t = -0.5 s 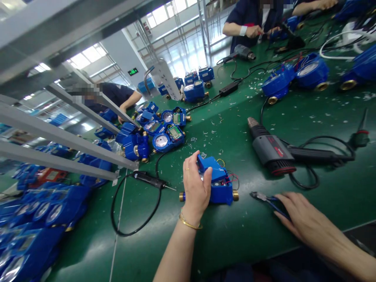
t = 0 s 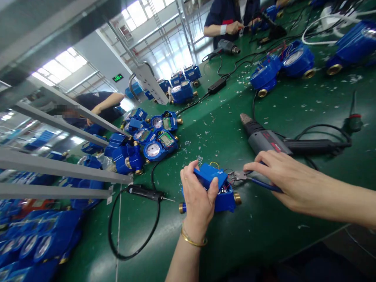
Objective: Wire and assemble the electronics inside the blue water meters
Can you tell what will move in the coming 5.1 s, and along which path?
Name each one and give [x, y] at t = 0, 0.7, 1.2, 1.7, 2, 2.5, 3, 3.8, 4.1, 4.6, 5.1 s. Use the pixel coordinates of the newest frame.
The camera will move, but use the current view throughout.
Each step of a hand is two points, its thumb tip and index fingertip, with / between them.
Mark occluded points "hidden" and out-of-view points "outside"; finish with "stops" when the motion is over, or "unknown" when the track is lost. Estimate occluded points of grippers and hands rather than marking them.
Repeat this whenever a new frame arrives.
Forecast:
blue-handled cutting pliers: [250, 179] [241, 176] [243, 184] [235, 188] [239, 185] [239, 190] [233, 188] [237, 186] [234, 184] [241, 183] [235, 184]
blue water meter: [214, 194] [212, 188] [214, 187] [213, 187] [215, 188] [216, 187] [214, 188] [217, 186] stops
left hand: [214, 177]/[199, 165] [212, 180]/[208, 182] [218, 186]/[213, 191] [217, 192]/[214, 198] [214, 189]/[205, 194] [232, 199]/[210, 195] [225, 195]/[210, 198] [228, 195]/[207, 193] [230, 191]/[210, 193] [229, 191]/[209, 192] [236, 193]/[214, 192]
right hand: [271, 183]/[245, 172] [259, 179]/[235, 169] [266, 187]/[238, 175] [261, 191]/[237, 185] [252, 196]/[236, 186] [259, 189]/[237, 179] [252, 186]/[242, 187] [255, 188]/[235, 178] [256, 182]/[242, 183] [260, 185]/[241, 175] [255, 189]/[242, 187]

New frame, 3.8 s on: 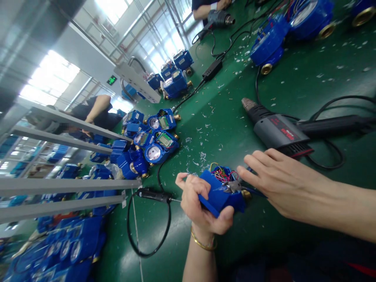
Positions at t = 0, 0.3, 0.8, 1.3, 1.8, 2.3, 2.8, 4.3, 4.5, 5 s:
blue-handled cutting pliers: [244, 186] [240, 184] [249, 182] [242, 183] [255, 154] [244, 180] [241, 185] [266, 166] [263, 185] [281, 202]
left hand: [233, 208]/[210, 202] [235, 203]/[213, 202] [234, 203]/[212, 201] [242, 205]/[218, 201] [239, 205]/[214, 198] [229, 188]/[215, 195] [236, 193]/[221, 202] unknown
right hand: [266, 186]/[242, 177] [266, 179]/[250, 182] [271, 182]/[248, 172] [266, 186]/[250, 185] [271, 160]/[255, 150] [260, 183]/[236, 171] [257, 180]/[244, 176] [273, 175]/[271, 169] [261, 187]/[252, 177] [245, 176]/[232, 168]

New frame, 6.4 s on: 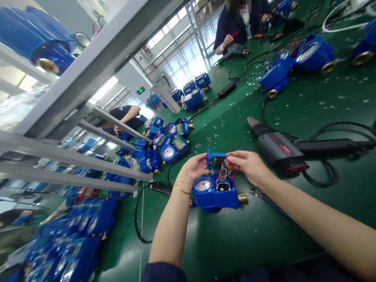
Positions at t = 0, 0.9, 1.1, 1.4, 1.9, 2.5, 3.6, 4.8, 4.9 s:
blue-handled cutting pliers: [267, 199] [267, 199] [267, 199] [267, 199] [264, 195] [226, 170] [219, 166] stops
blue water meter: [216, 193] [211, 194] [207, 193] [207, 192] [215, 191] stops
right hand: [225, 158]/[226, 157] [214, 170]/[210, 161] [214, 179]/[206, 164] [212, 179]/[206, 164] [267, 205]/[266, 185] [235, 178]/[227, 171] [230, 175]/[224, 172] [235, 173]/[227, 169] [233, 173]/[226, 169]

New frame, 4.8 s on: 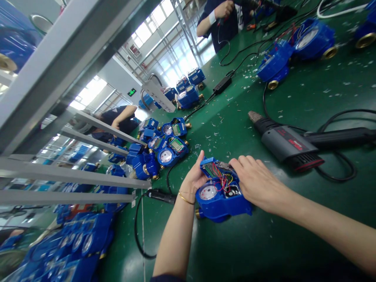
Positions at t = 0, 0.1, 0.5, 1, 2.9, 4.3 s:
blue-handled cutting pliers: [228, 166] [227, 166] [226, 166] [226, 170] [262, 186] [263, 194]
right hand: [243, 175]/[233, 171] [241, 175]/[232, 171] [242, 176]/[231, 171] [240, 174]/[236, 174] [260, 191]/[260, 179] [242, 165]/[248, 173]

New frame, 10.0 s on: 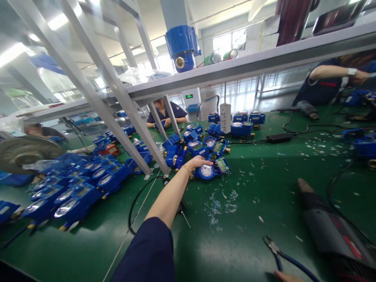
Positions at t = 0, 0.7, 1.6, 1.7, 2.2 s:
blue water meter: [212, 169] [236, 269] [238, 260] [238, 258] [232, 253]
left hand: [211, 162]/[210, 163] [234, 260]/[221, 250] outside/[260, 252] outside/[253, 243] [222, 266]/[226, 226]

